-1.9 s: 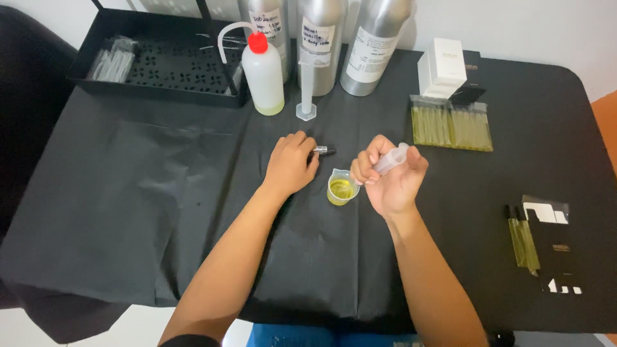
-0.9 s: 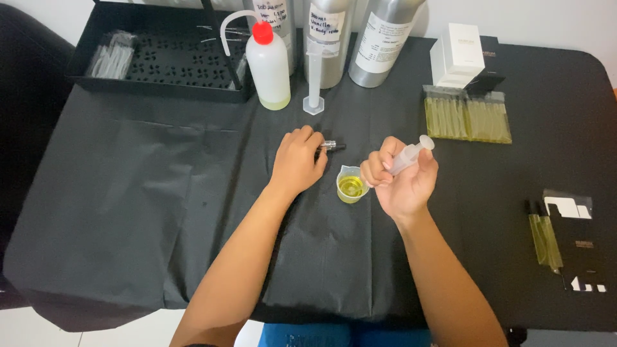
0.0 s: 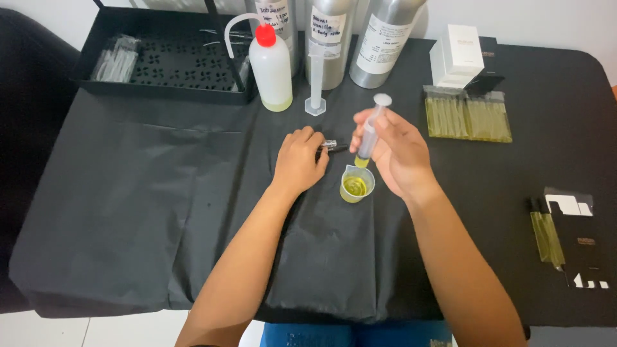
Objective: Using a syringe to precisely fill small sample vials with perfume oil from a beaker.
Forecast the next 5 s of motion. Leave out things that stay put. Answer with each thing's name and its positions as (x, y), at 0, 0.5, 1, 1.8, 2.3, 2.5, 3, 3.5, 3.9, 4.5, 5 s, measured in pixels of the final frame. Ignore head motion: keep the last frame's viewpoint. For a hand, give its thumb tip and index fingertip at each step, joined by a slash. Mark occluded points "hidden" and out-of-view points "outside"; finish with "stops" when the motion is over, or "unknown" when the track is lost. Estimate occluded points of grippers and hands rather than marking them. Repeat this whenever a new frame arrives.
right hand: (379, 121)/(359, 121) (398, 104)/(351, 93) (390, 112)/(341, 111) (390, 111)/(336, 123) (383, 105)/(368, 107) (388, 104)/(377, 99) (389, 108)/(365, 124) (389, 114)/(357, 127) (373, 129)/(354, 125) (368, 136)/(344, 121) (369, 135)/(342, 126)

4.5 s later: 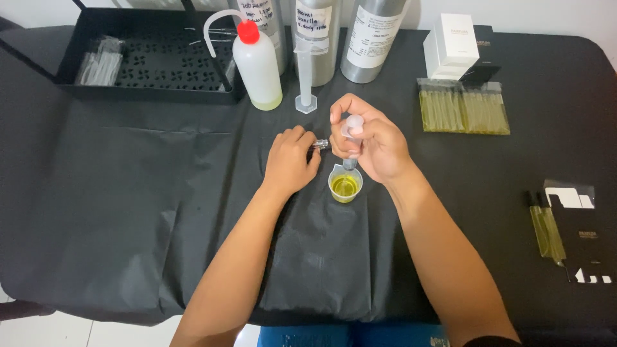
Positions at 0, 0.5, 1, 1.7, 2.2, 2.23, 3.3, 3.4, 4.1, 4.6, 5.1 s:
clear plastic syringe with tube: (352, 144) (354, 144) (355, 144) (356, 144) (356, 144) (356, 144) (357, 143) (357, 143) (357, 143) (396, 122) (459, 116)
small glass sample vial: (317, 144) (317, 144) (317, 143) (317, 143) (317, 143) (317, 143) (317, 143) (317, 143) (317, 144) (319, 144) (331, 151)
left hand: (316, 151)/(314, 148) (316, 150)/(314, 148) (315, 149)/(314, 148) (315, 150)/(313, 148) (315, 149)/(314, 147) (315, 149)/(314, 147) (316, 149)/(314, 147) (316, 149)/(314, 147) (316, 150)/(314, 147) (317, 146)/(328, 140) (327, 154)/(333, 152)
right hand: (356, 134)/(331, 120) (357, 133)/(330, 124) (362, 128)/(332, 127) (365, 119)/(330, 125) (370, 117)/(328, 120) (371, 116)/(329, 119) (374, 110)/(328, 121) (374, 112)/(327, 122) (387, 99)/(327, 123) (463, 76)/(371, 98) (586, 94)/(449, 96)

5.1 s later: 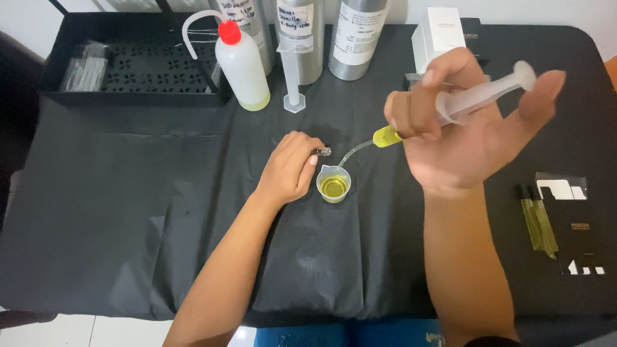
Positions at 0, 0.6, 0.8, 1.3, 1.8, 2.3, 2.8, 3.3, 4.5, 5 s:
clear plastic syringe with tube: (434, 114) (451, 106) (447, 106) (424, 122) (408, 122) (410, 121) (411, 122) (414, 121) (422, 119) (418, 116)
right hand: (557, 88)/(423, 94) (578, 96)/(455, 78) (576, 97)/(451, 81) (540, 111)/(426, 108) (490, 101)/(411, 106) (484, 102)/(418, 104) (483, 100)/(426, 106) (477, 103)/(428, 107) (489, 101)/(446, 105) (495, 109)/(446, 103)

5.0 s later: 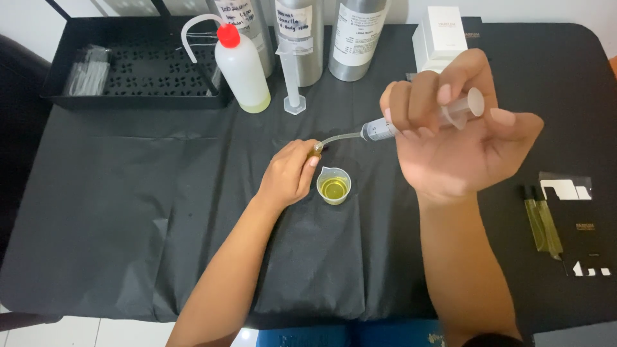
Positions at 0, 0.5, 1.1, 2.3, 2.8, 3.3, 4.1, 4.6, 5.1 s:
clear plastic syringe with tube: (415, 120) (429, 116) (375, 126) (354, 145) (351, 140) (354, 138) (356, 130) stops
small glass sample vial: (314, 151) (308, 154) (302, 149) stops
left hand: (314, 157)/(321, 150) (305, 152)/(313, 145) (296, 146)/(305, 138) (299, 146)/(308, 141) stops
right hand: (492, 113)/(443, 106) (506, 105)/(459, 97) (390, 100)/(373, 107) (372, 115)/(322, 130) (363, 134)/(325, 122) (363, 128)/(331, 119) (369, 89)/(333, 103) (373, 87)/(333, 100) (392, 83)/(332, 100)

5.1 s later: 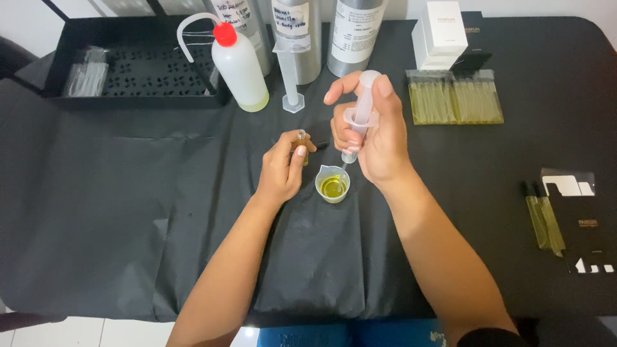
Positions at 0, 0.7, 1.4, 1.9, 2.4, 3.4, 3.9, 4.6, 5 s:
clear plastic syringe with tube: (357, 129) (354, 131) (352, 129) (351, 128) (349, 131) (360, 120) (376, 113) (372, 116) (359, 125)
right hand: (388, 79)/(329, 98) (365, 102)/(334, 89) (358, 97)/(326, 89) (361, 110)/(328, 97) (354, 121)/(327, 95) (381, 76)/(344, 87) (405, 63)/(369, 79) (396, 77)/(358, 86) (390, 84)/(335, 103)

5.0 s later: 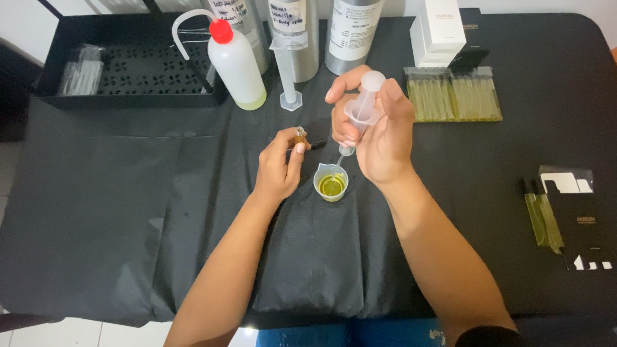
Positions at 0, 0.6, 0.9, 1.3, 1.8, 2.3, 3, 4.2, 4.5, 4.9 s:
clear plastic syringe with tube: (357, 122) (354, 126) (356, 124) (374, 116) (382, 111) (399, 92) (398, 98) (357, 118) stops
black spray cap with dip tube: (319, 145) (319, 145) (319, 145) (319, 145) (319, 145) (319, 145) (319, 145) (322, 139) (353, 124) (368, 120)
right hand: (389, 81)/(333, 101) (371, 97)/(330, 101) (366, 104)/(334, 99) (391, 87)/(363, 85) (401, 79)/(373, 79) (414, 85)/(425, 25) (386, 104)/(405, 84) (327, 144)/(326, 135) (354, 126)/(356, 115) (374, 119)/(368, 108)

